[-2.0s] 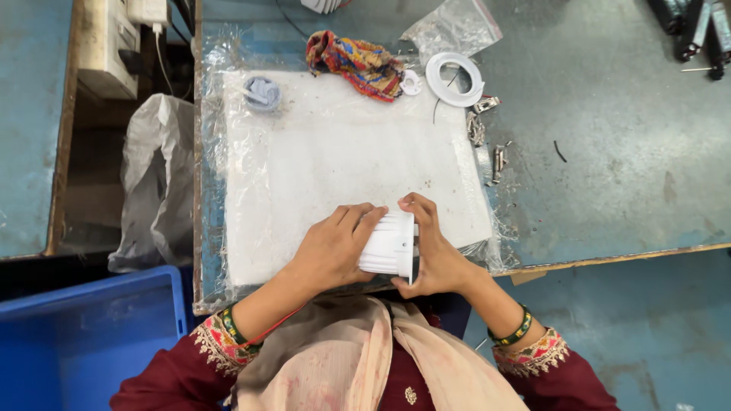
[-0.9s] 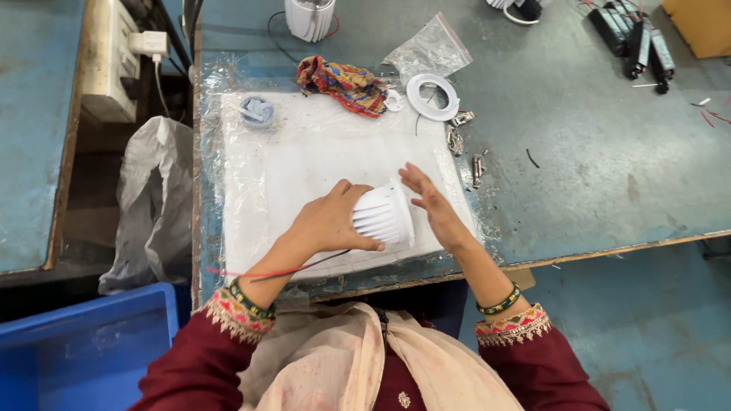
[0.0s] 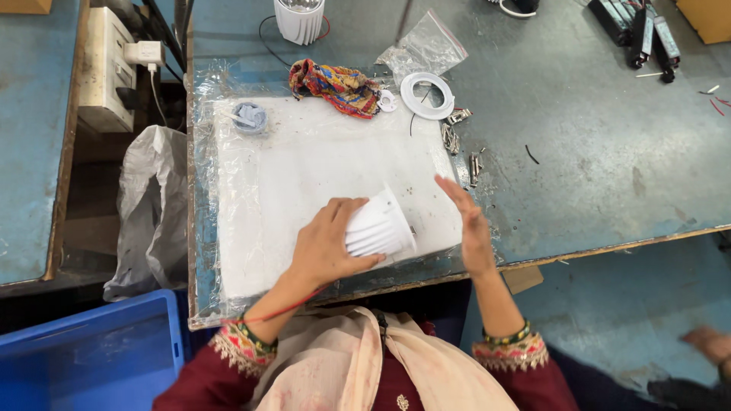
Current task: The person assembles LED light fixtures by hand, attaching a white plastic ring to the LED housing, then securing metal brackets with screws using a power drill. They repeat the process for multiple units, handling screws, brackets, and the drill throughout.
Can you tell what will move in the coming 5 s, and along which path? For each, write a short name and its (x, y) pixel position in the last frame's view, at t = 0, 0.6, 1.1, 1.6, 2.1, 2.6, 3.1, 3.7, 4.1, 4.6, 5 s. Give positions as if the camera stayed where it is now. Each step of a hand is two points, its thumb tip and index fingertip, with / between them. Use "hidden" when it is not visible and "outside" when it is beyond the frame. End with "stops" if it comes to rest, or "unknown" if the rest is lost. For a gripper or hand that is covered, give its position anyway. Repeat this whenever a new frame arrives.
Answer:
white ribbed LED housing: (380, 227) (386, 259) (387, 254) (389, 257) (385, 235) (390, 226) (394, 234) (365, 227) (356, 214) (347, 151) (347, 150)
green electric screwdriver: (514, 44) (514, 44) (514, 44) (514, 44) (514, 44) (514, 44) (514, 44) (514, 44) outside outside (561, 1)
left hand: (377, 258)/(361, 203) (387, 290)/(384, 248) (388, 288)/(382, 236) (387, 286)/(382, 238) (387, 271)/(378, 209) (384, 262)/(384, 196) (383, 267)/(385, 205) (368, 227)/(377, 217) (363, 212)/(368, 182) (369, 211)/(352, 136) (355, 183)/(329, 130)
right hand: (475, 211)/(445, 180) (411, 266)/(397, 214) (401, 281)/(403, 202) (393, 285)/(404, 219) (392, 244)/(401, 188) (389, 263)/(397, 179) (400, 269)/(401, 192) (453, 46)/(457, 13) outside outside (680, 7)/(511, 28)

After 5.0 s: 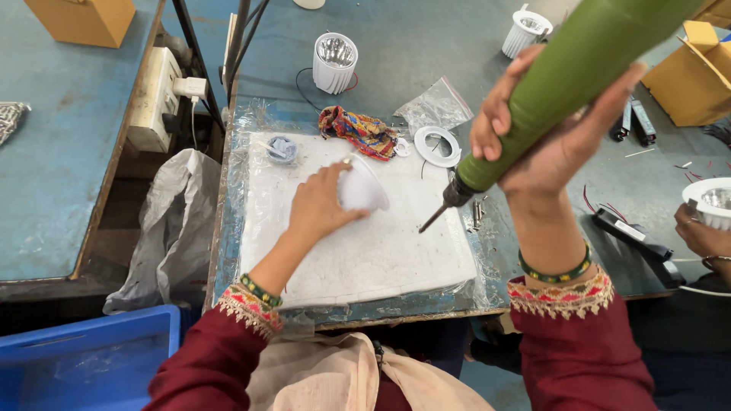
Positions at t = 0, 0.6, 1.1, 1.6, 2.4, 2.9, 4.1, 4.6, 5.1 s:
white ribbed LED housing: (361, 188) (383, 225) (387, 225) (389, 224) (387, 258) (388, 247) (385, 268) (391, 278) (394, 280)
green electric screwdriver: (554, 86) (566, 136) (543, 125) (539, 119) (557, 112) (429, 59) stops
left hand: (365, 219)/(347, 169) (385, 253)/(384, 198) (390, 254)/(387, 197) (391, 253)/(388, 197) (380, 301)/(383, 228) (384, 274)/(390, 229) (371, 292)/(385, 236) (378, 297)/(394, 247) (380, 298)/(395, 249)
right hand: (642, 100)/(517, 102) (657, 175)/(516, 133) (608, 160)/(491, 124) (622, 142)/(493, 118) (620, 116)/(537, 100) (401, 264)/(410, 200) (389, 311)/(401, 226) (387, 317)/(402, 240) (390, 315)/(405, 243)

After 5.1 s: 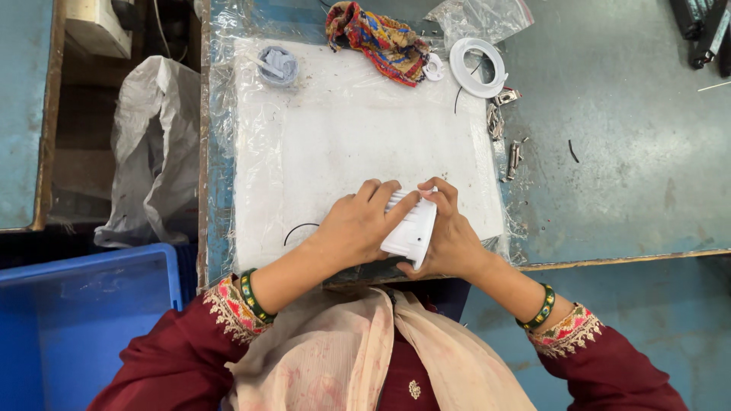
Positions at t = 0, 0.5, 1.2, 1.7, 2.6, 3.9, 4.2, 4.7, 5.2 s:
white ribbed LED housing: (409, 228) (384, 214) (386, 219) (369, 210) (374, 210) (402, 219) stops
metal spring clip: (495, 122) (495, 122) (437, 120) (399, 119) (355, 132) (426, 237) (425, 239) (427, 227) (421, 219)
left hand: (391, 246)/(413, 196) (379, 208)/(392, 138) (509, 123)/(510, 124) (397, 126)/(408, 119) (347, 149)/(351, 130) (412, 244)/(414, 229) (410, 245)/(413, 230) (411, 252)/(418, 214) (411, 232)/(415, 214)
right hand: (400, 262)/(426, 191) (394, 259)/(419, 175) (379, 259)/(407, 175) (380, 254)/(402, 174) (386, 253)/(410, 172) (403, 263)/(423, 180) (399, 271)/(423, 178) (404, 262)/(410, 196) (404, 262)/(421, 173)

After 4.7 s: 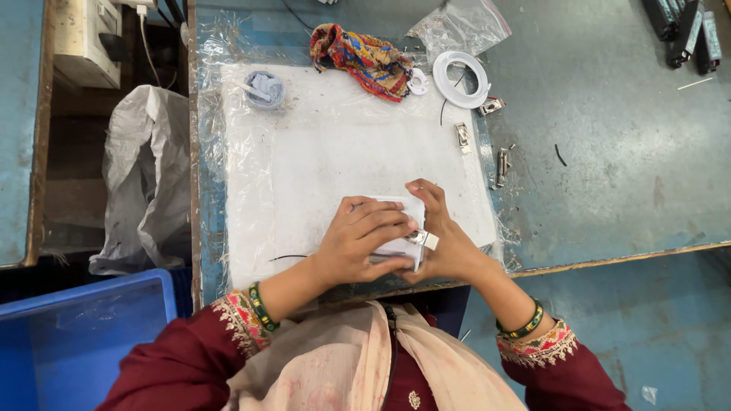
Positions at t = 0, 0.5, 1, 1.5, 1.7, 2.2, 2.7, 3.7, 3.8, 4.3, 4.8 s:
white ribbed LED housing: (399, 231) (400, 228) (405, 233) (405, 231) (404, 216) (401, 222) (404, 231) (407, 236) (407, 236) (391, 237) (402, 233)
metal spring clip: (421, 237) (415, 227) (417, 232) (417, 220) (428, 195) (420, 197) (417, 214) (426, 232) (424, 233) (381, 207) (338, 182)
left hand: (407, 263)/(411, 226) (406, 243)/(409, 225) (408, 265)/(416, 232) (394, 267)/(420, 222) (395, 251)/(420, 192) (401, 248)/(412, 197) (410, 236)/(415, 212) (416, 274)/(419, 240) (416, 266)/(416, 239) (382, 253)/(384, 178) (391, 261)/(400, 198)
right hand: (401, 272)/(403, 207) (401, 273)/(412, 184) (402, 275)/(415, 192) (404, 279)/(425, 175) (410, 257)/(415, 164) (409, 265)/(405, 176) (407, 274)/(408, 185) (407, 302)/(430, 187) (407, 305)/(431, 188) (397, 299)/(429, 193) (408, 274)/(421, 186)

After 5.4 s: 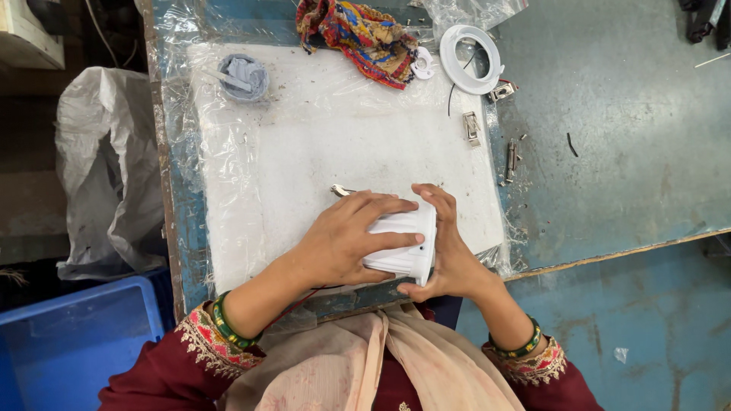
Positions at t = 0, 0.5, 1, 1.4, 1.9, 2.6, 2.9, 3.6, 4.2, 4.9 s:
white ribbed LED housing: (402, 240) (402, 235) (402, 245) (400, 250) (404, 257) (405, 256) (410, 265) stops
left hand: (390, 273)/(418, 240) (397, 276)/(414, 220) (393, 280)/(395, 208) (392, 283)/(398, 213) (390, 287)/(403, 219) (399, 282)/(412, 204) (393, 293)/(424, 220) (400, 300)/(441, 238) (404, 299)/(448, 229) (400, 292)/(442, 222)
right hand: (399, 289)/(425, 192) (406, 304)/(449, 197) (403, 283)/(420, 204) (400, 287)/(420, 214) (403, 297)/(428, 230) (397, 284)/(421, 220) (400, 302)/(428, 240) (396, 310)/(430, 257) (482, 235)/(494, 184) (346, 205)/(340, 194)

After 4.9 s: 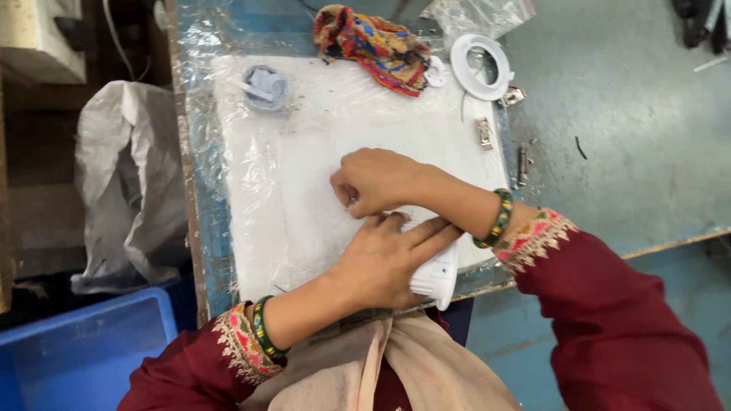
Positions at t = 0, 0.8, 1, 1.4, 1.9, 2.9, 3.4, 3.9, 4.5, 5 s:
white ribbed LED housing: (432, 272) (422, 260) (416, 259) (411, 252) (405, 241) (429, 244) (431, 245) (433, 248) (337, 237) hidden
metal spring clip: (351, 200) (370, 178) (367, 176) (380, 151) (472, 227) (445, 241) (441, 241) (446, 236) hidden hidden
left hand: (417, 297)/(458, 225) (406, 292)/(449, 219) (406, 287)/(444, 217) (399, 283)/(434, 209) (400, 277)/(415, 188) (422, 277)/(442, 190) (423, 278)/(444, 188) (424, 279)/(446, 190) (357, 244)/(373, 173) (354, 202)/(365, 168)
right hand: (360, 212)/(353, 201) (381, 183)/(373, 169) (381, 185)/(372, 169) (388, 145)/(385, 140) (476, 225)/(478, 215) (460, 248)/(452, 229) (462, 246)/(450, 234) (455, 254)/(449, 235) (380, 253)/(383, 226) (375, 238)/(381, 227)

